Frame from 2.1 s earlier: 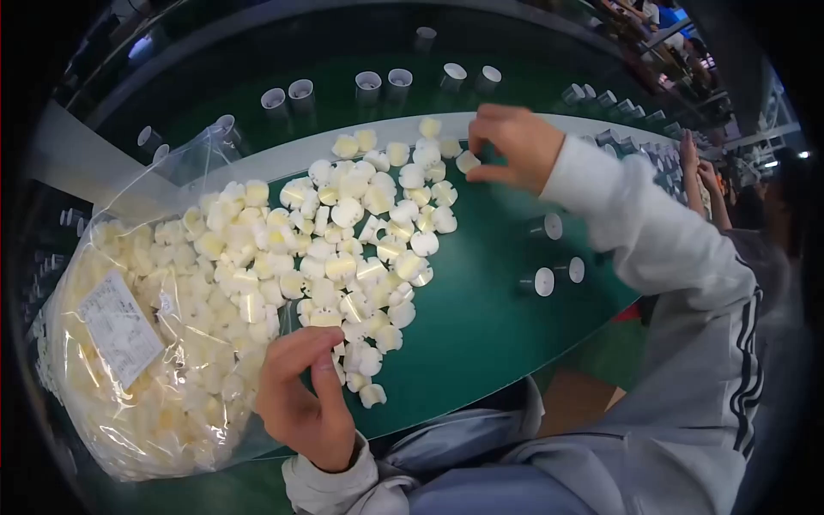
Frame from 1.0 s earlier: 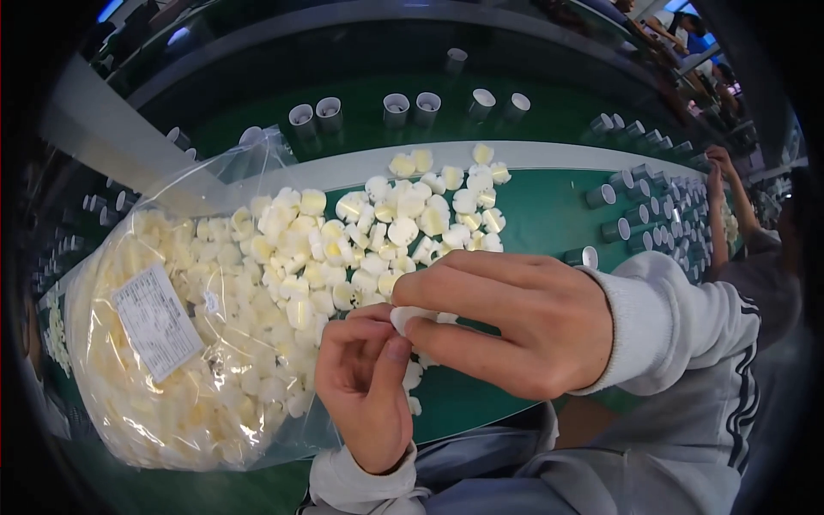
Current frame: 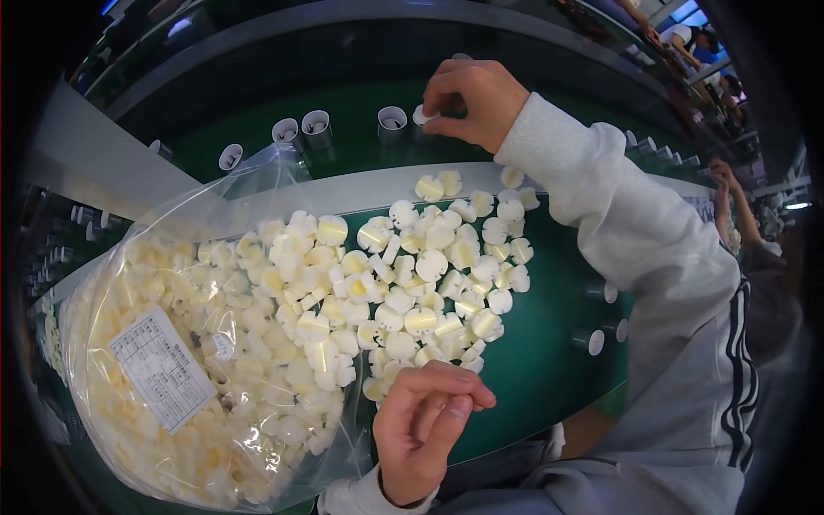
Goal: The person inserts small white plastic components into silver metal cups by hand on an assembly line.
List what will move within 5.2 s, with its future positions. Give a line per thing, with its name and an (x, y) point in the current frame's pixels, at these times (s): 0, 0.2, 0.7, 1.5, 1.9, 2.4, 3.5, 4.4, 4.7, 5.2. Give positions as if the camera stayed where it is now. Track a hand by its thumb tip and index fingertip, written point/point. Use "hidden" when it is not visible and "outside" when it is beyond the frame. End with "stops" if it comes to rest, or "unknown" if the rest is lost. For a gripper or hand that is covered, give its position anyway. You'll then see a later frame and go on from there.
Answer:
white plastic disc: (424, 116) (420, 117) (465, 366) hidden hidden hidden hidden hidden hidden hidden
silver metal cup: (422, 127) (420, 126) (447, 364) (457, 413) (433, 421) (481, 47) (470, 75) (470, 75) hidden hidden
white plastic disc: hidden hidden hidden hidden hidden hidden (612, 393) (585, 381) (614, 379) (664, 365)
left hand: (453, 397)/(453, 384) (466, 396)/(465, 382) (411, 379)/(401, 304) (429, 433)/(442, 353) (404, 427)/(420, 349) (437, 408)/(445, 377) (553, 411)/(545, 366) (597, 379)/(594, 346) (628, 379)/(612, 326) (683, 391)/(676, 321)
right hand: (433, 123)/(431, 111) (430, 127)/(429, 117) (500, 360)/(490, 366) (503, 415)/(484, 406) (468, 420)/(456, 410) (476, 52)/(485, 42) (625, 362)/(639, 366) (606, 394)/(629, 379) (602, 403)/(624, 377) (661, 381)/(671, 356)

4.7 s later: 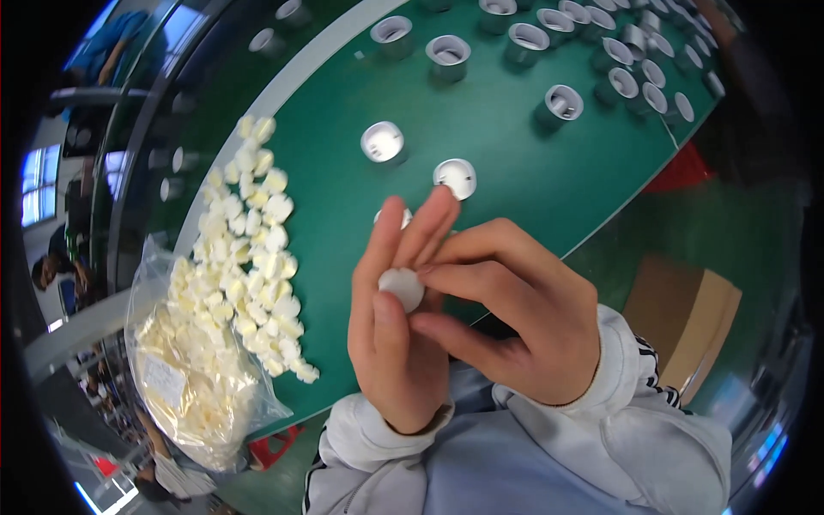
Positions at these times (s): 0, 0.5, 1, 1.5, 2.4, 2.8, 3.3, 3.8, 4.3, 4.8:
white plastic disc: (400, 288) (598, 211) (639, 170) (595, 157) (588, 169) (589, 173) (584, 169) (588, 163) (585, 154) hidden
silver metal cup: (559, 107) (559, 107) (572, 144) (581, 167) (582, 171) (583, 174) (580, 172) (584, 165) (584, 161) outside
left hand: (365, 300)/(397, 197) (612, 289)/(565, 115) (559, 154)/(567, 115) (573, 192)/(561, 115) (574, 191)/(568, 135) (579, 194)/(568, 139) (573, 194)/(571, 138) (574, 185)/(569, 135) (578, 247)/(566, 191) (300, 315)/(273, 303)
right hand: (430, 323)/(429, 279) (606, 247)/(612, 186) (646, 197)/(651, 155) (624, 179)/(610, 160) (602, 200)/(596, 171) (599, 202)/(600, 175) (592, 201)/(591, 172) (587, 188)/(595, 168) (592, 184)/(603, 170) outside

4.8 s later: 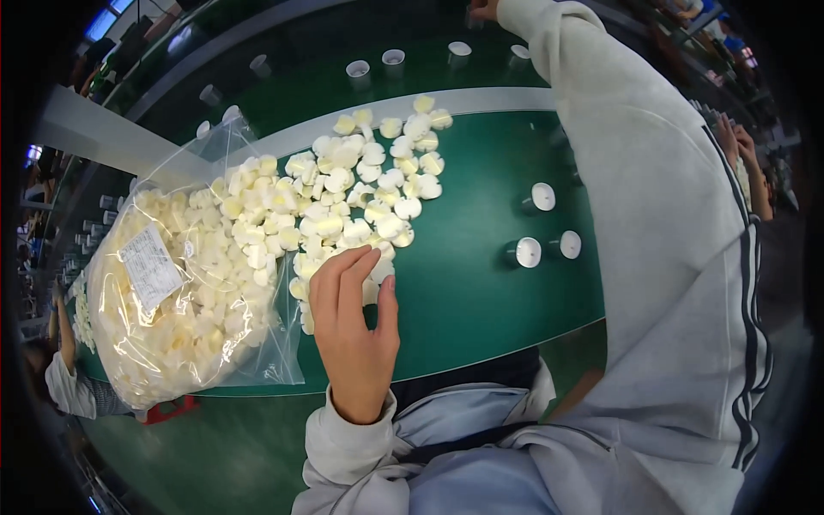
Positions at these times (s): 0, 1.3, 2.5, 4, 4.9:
white plastic disc: hidden (491, 287) (580, 165) (580, 201) (587, 203)
silver metal cup: (580, 170) (580, 170) (580, 170) (577, 203) (580, 205)
left hand: (385, 283)/(378, 258) (468, 303)/(459, 261) (482, 267)/(475, 239) unknown
right hand: (471, 20)/(472, 12) (521, 325)/(521, 295) (588, 178)/(592, 171) (579, 225)/(586, 202) (587, 220)/(593, 207)

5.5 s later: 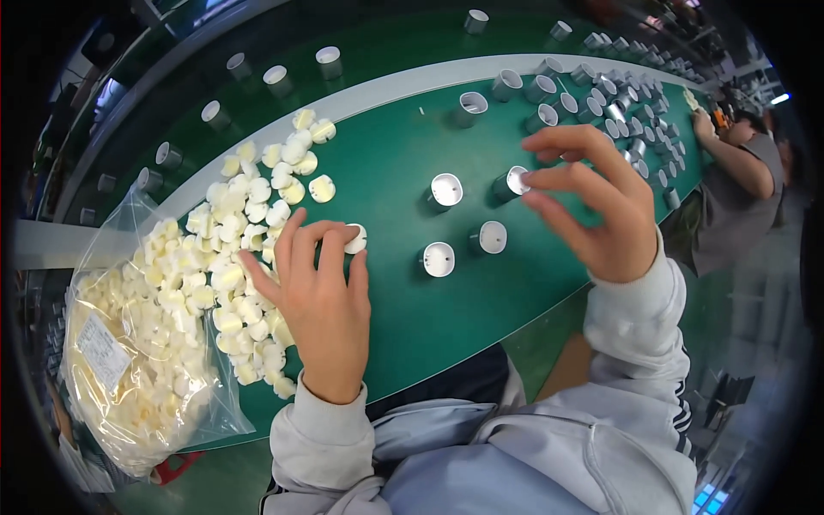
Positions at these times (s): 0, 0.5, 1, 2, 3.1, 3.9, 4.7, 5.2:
white plastic disc: (353, 238) (396, 254) (396, 257) (449, 148) (462, 135) stops
silver metal cup: (470, 108) (470, 108) (468, 125) (450, 124) (458, 141) stops
left hand: (351, 257)/(352, 238) (404, 284)/(357, 229) (403, 284)/(361, 233) (387, 287)/(355, 237) (396, 288)/(385, 250) (399, 280)/(392, 245) (339, 288)/(301, 248) (463, 326)/(452, 309)
right hand: (529, 206)/(536, 184) (482, 212)/(454, 186) (472, 135)/(471, 110) (477, 182)/(465, 161) (473, 153)/(468, 133) (470, 150)/(466, 136) (340, 223)/(335, 203) (525, 293)/(535, 275)

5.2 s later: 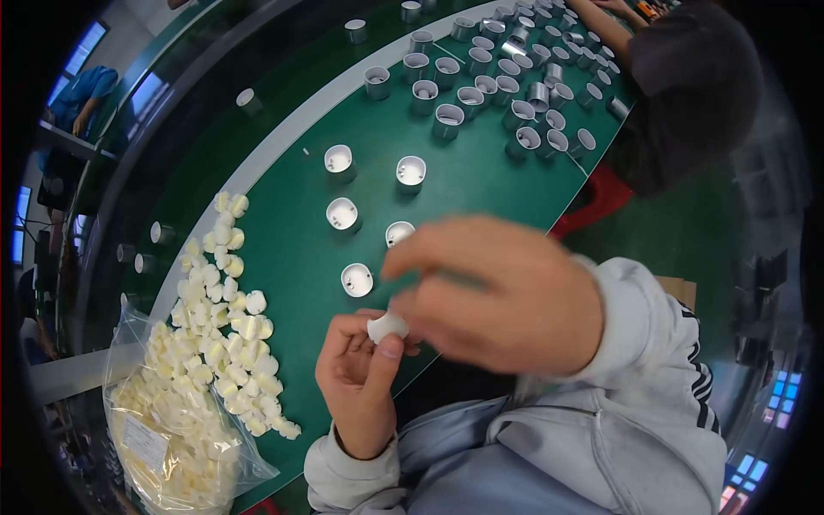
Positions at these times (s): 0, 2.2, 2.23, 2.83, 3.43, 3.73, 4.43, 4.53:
white plastic disc: (411, 171) (411, 171) (411, 171) (411, 171) (411, 171) (411, 171) (422, 171) (384, 150)
silver metal cup: (411, 175) (411, 175) (411, 175) (411, 175) (411, 175) (411, 175) (421, 176) (384, 154)
white plastic disc: (386, 328) (479, 244) (479, 243) (474, 251) (472, 253) (470, 251) (58, 267) (100, 234)
silver metal cup: (447, 122) (474, 251) (474, 251) (473, 253) (471, 254) (469, 252) (68, 269) (103, 236)
left hand: (396, 340)/(382, 326) (475, 273)/(457, 239) (473, 273)/(457, 239) (472, 272)/(457, 240) (470, 272)/(459, 241) (475, 275)/(461, 240) (104, 273)/(81, 246) (121, 241)/(103, 227)
right hand: (429, 293)/(416, 276) (505, 256)/(498, 240) (505, 256)/(498, 239) (497, 266)/(482, 243) (492, 262)/(477, 239) (501, 261)/(486, 242) (426, 181)/(407, 165) (386, 162)/(363, 149)

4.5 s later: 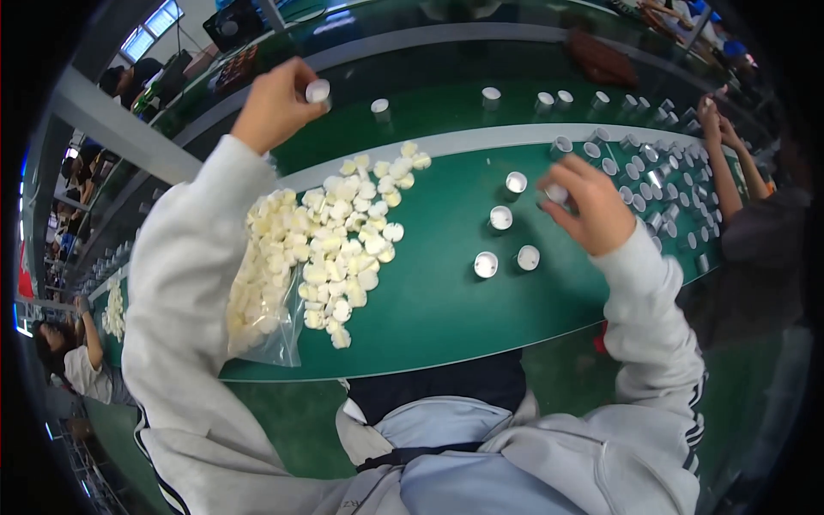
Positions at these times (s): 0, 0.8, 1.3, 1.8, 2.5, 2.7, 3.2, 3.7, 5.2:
white plastic disc: (556, 193) (405, 109) (405, 109) (405, 109) (405, 109) (405, 109) (405, 109) hidden hidden
silver metal cup: (555, 196) (406, 113) (406, 113) (406, 113) (406, 113) (406, 113) (406, 113) hidden hidden
white plastic disc: (516, 183) (521, 185) (498, 124) (474, 75) (474, 75) (474, 75) (474, 75) hidden hidden
silver metal cup: (514, 187) (520, 188) (497, 128) (474, 79) (474, 79) (474, 79) (474, 79) hidden hidden
white plastic disc: (317, 90) (325, 114) hidden hidden hidden hidden hidden hidden hidden
silver metal cup: (318, 94) (328, 118) hidden hidden hidden hidden hidden hidden hidden
silver cup with white insert: (485, 265) (485, 265) (365, 77) hidden hidden hidden (357, 90) hidden hidden
silver cup with white insert: (500, 220) (500, 220) (500, 220) (500, 220) (403, 66) (409, 72) (407, 77) hidden hidden
silver cup with white insert: (527, 259) (527, 259) (527, 259) (527, 259) (500, 101) (496, 103) (480, 108) hidden hidden
white plastic disc: hidden hidden hidden hidden hidden hidden hidden (430, 159) (567, 387)
left hand: (322, 109)/(312, 88) (484, 281)/(499, 244) (370, 87)/(370, 63) (395, 99)/(411, 70) (406, 85)/(412, 58) (406, 83)/(409, 61) (408, 48)/(418, 4) unknown
right hand: (549, 201)/(542, 184) (528, 203)/(509, 182) (493, 74)/(482, 60) (532, 224)/(528, 174) (510, 113)/(499, 97) (491, 123)/(479, 107) (408, 186)/(408, 156) (423, 167)/(435, 159) (566, 386)/(585, 378)

